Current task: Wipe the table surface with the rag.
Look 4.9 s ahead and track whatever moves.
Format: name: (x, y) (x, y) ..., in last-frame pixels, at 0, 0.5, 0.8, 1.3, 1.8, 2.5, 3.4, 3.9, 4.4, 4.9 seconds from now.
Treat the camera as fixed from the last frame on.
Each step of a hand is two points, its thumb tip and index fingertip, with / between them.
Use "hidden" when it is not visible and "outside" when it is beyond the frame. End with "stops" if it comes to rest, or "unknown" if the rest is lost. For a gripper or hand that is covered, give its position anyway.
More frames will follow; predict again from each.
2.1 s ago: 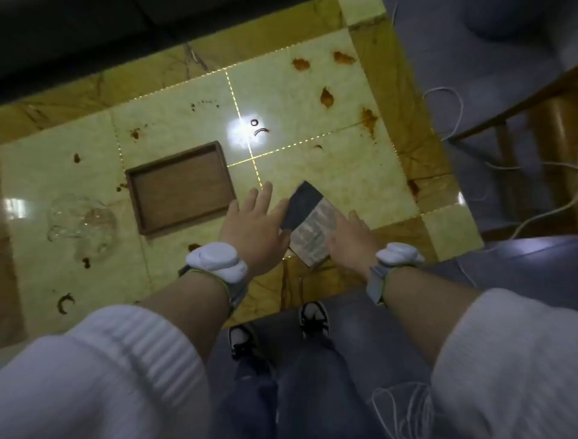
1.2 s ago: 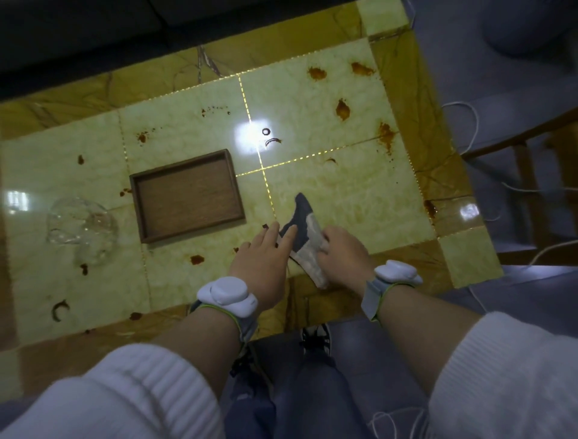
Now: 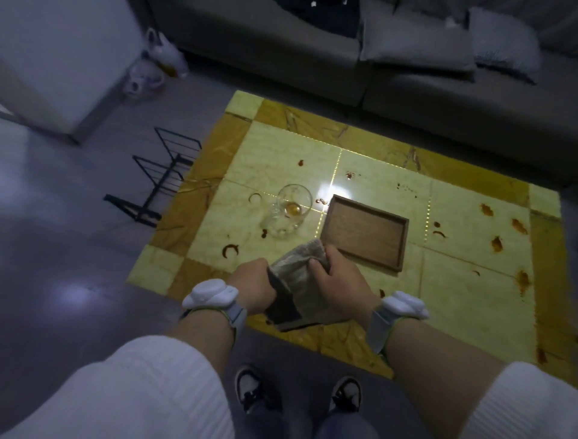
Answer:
grey and navy rag: (302, 288) (247, 267) (224, 262) (214, 250) (219, 248) (219, 245) (216, 252) (222, 259) (234, 272) (253, 277)
left hand: (272, 283)/(266, 280) (221, 267)/(219, 268) (204, 263)/(205, 264) (204, 261)/(201, 258) (191, 260)/(194, 229) (197, 284)/(191, 233) (193, 273)/(194, 235) (196, 283)/(193, 235) (198, 282)/(199, 238) (214, 296)/(220, 248)
right hand: (309, 257)/(314, 258) (259, 243)/(269, 250) (241, 246)/(250, 246) (232, 235)/(240, 236) (209, 259)/(223, 234) (212, 267)/(223, 244) (210, 274)/(215, 249) (218, 282)/(220, 256) (224, 288)/(230, 264) (242, 292)/(248, 267)

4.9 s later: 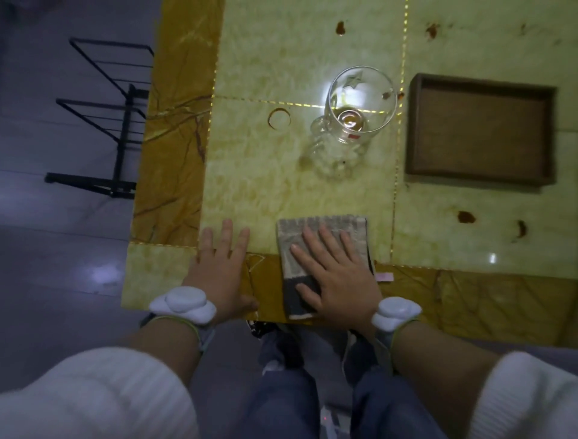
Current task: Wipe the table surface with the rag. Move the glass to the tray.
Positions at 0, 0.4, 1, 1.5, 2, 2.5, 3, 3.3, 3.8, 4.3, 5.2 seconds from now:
grey and navy rag: (325, 267) (345, 253) (349, 252) (353, 249) (348, 255) (347, 256) (346, 262) (336, 229) (328, 221) (330, 215) (345, 180)
clear glass cup: (358, 107) (358, 107) (352, 110) (350, 108) (303, 150) (266, 199) (265, 217) (272, 207) (280, 200) (285, 195) (300, 181)
left hand: (260, 299)/(244, 223) (267, 281)/(242, 222) (339, 115)/(301, 123) (321, 127)/(330, 132) (270, 156)/(273, 172) (228, 209)/(230, 223) (228, 234)/(241, 249) (232, 227)/(245, 248) (240, 218)/(251, 236) (244, 213)/(259, 232) (278, 216)/(294, 214)
right hand: (301, 281)/(298, 242) (315, 265)/(317, 225) (336, 219)/(329, 188) (349, 212)/(345, 190) (346, 243)/(341, 232) (331, 252)/(328, 217) (333, 243)/(345, 240) (338, 222)/(327, 205) (327, 236)/(312, 207) (329, 229)/(309, 201) (342, 199)/(328, 171)

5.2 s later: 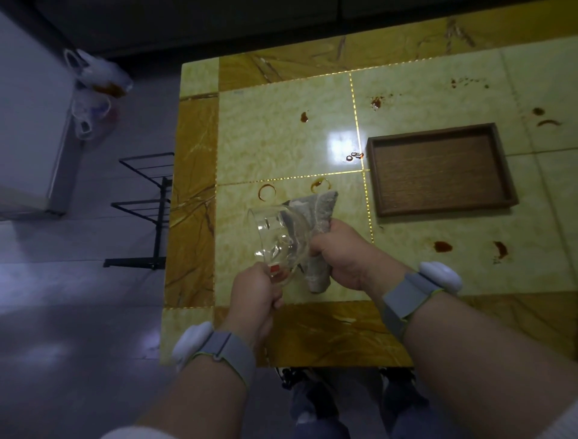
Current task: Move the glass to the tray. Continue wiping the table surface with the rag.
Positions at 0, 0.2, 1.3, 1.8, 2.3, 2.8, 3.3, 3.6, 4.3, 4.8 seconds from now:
grey and navy rag: (310, 237) (315, 241) (386, 272) (413, 264) (430, 260) (429, 258) (427, 255) (416, 251) (315, 257) (265, 226)
clear glass cup: (280, 242) (277, 234) (362, 183) (428, 170) (444, 160) (434, 161) (444, 161) stops
left hand: (268, 271)/(280, 268) (267, 262)/(278, 259) (338, 197)/(344, 206) (411, 159)/(406, 180) (426, 148)/(413, 165) (418, 150)/(405, 167) (424, 140)/(394, 146) (380, 188)/(388, 193) (300, 235)/(292, 237) (241, 224)/(247, 222)
right hand: (311, 252)/(295, 233) (312, 256)/(300, 235) (392, 268)/(382, 263) (414, 259)/(400, 256) (423, 257)/(406, 255) (424, 254)/(415, 250) (429, 251)/(422, 245) (419, 247)/(409, 241) (318, 232)/(330, 233) (265, 197)/(280, 191)

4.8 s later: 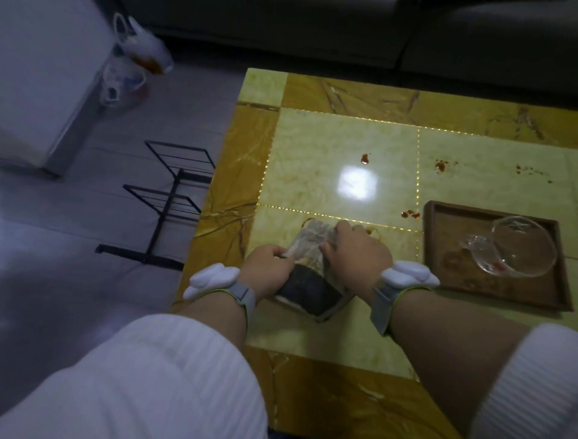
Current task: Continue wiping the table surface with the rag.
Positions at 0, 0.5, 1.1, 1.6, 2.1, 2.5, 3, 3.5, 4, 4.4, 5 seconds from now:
grey and navy rag: (315, 270) (321, 248) (324, 243) (327, 242) (344, 263) (363, 248) (362, 247) (361, 223) (373, 182) (367, 164) (361, 148)
left hand: (292, 263)/(295, 260) (281, 255)/(274, 208) (280, 283)/(273, 209) (278, 285)/(270, 211) (281, 284)/(274, 211) (305, 276)/(303, 206) (306, 274)/(305, 205) (308, 268)/(302, 205) (317, 205)/(303, 138) stops
right hand: (322, 238)/(338, 234) (294, 243)/(309, 213) (294, 242)/(309, 213) (301, 243)/(311, 215) (322, 263)/(328, 233) (340, 247)/(350, 219) (338, 244)/(353, 216) (337, 218)/(349, 192) (351, 177)/(362, 153) (346, 158)/(357, 138) (341, 142)/(351, 123)

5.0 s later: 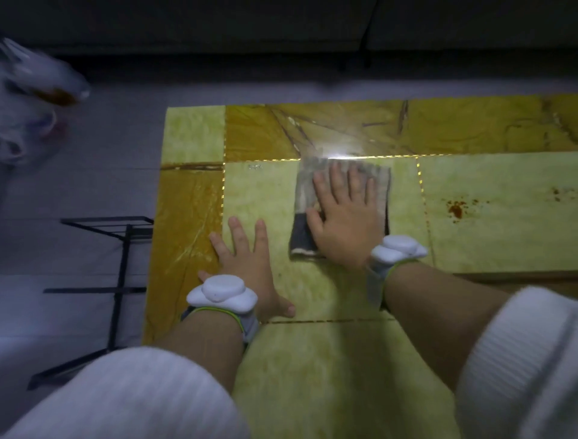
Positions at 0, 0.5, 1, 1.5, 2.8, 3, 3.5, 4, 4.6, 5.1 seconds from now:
grey and navy rag: (340, 210) (339, 226) (355, 264) (373, 305) (385, 318) (376, 341) (378, 339) (377, 345) (377, 376) outside
left hand: (297, 308)/(258, 217) (295, 307)/(258, 217) (296, 307)/(259, 218) (298, 311)/(271, 224) (329, 343)/(314, 255) (331, 342)/(314, 255) (330, 344)/(313, 253) (331, 346)/(312, 255) (333, 413)/(314, 331) outside/(316, 406)
right hand: (312, 209)/(320, 175) (310, 225)/(320, 190) (326, 265)/(333, 226) (343, 303)/(354, 261) (355, 313)/(371, 272) (346, 335)/(359, 291) (345, 334)/(357, 290) (346, 340)/(356, 296) (345, 377)/(351, 329) outside/(356, 391)

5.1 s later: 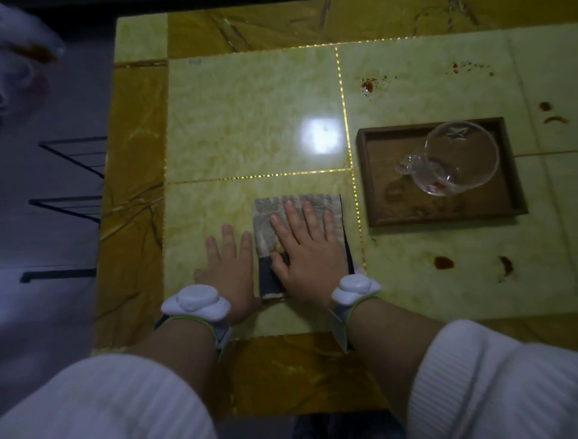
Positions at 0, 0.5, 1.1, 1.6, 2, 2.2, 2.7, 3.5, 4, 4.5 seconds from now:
grey and navy rag: (302, 247) (324, 277) (430, 307) (461, 297) (474, 294) (460, 322) (451, 317) (519, 315) (500, 311) (496, 305)
left hand: (268, 297)/(245, 225) (286, 301)/(265, 237) (390, 319)/(368, 245) (404, 333)/(380, 253) (401, 333)/(379, 254) (403, 331)/(381, 252) (406, 336)/(379, 258) (420, 334)/(392, 255) (435, 327)/(405, 249) (434, 329)/(405, 249)
right hand: (276, 251)/(278, 213) (297, 284)/(295, 245) (403, 312)/(400, 271) (428, 294)/(434, 253) (443, 294)/(443, 252) (426, 326)/(421, 284) (422, 323)/(421, 282) (486, 318)/(484, 275) (473, 319)/(467, 276) (469, 313)/(463, 270)

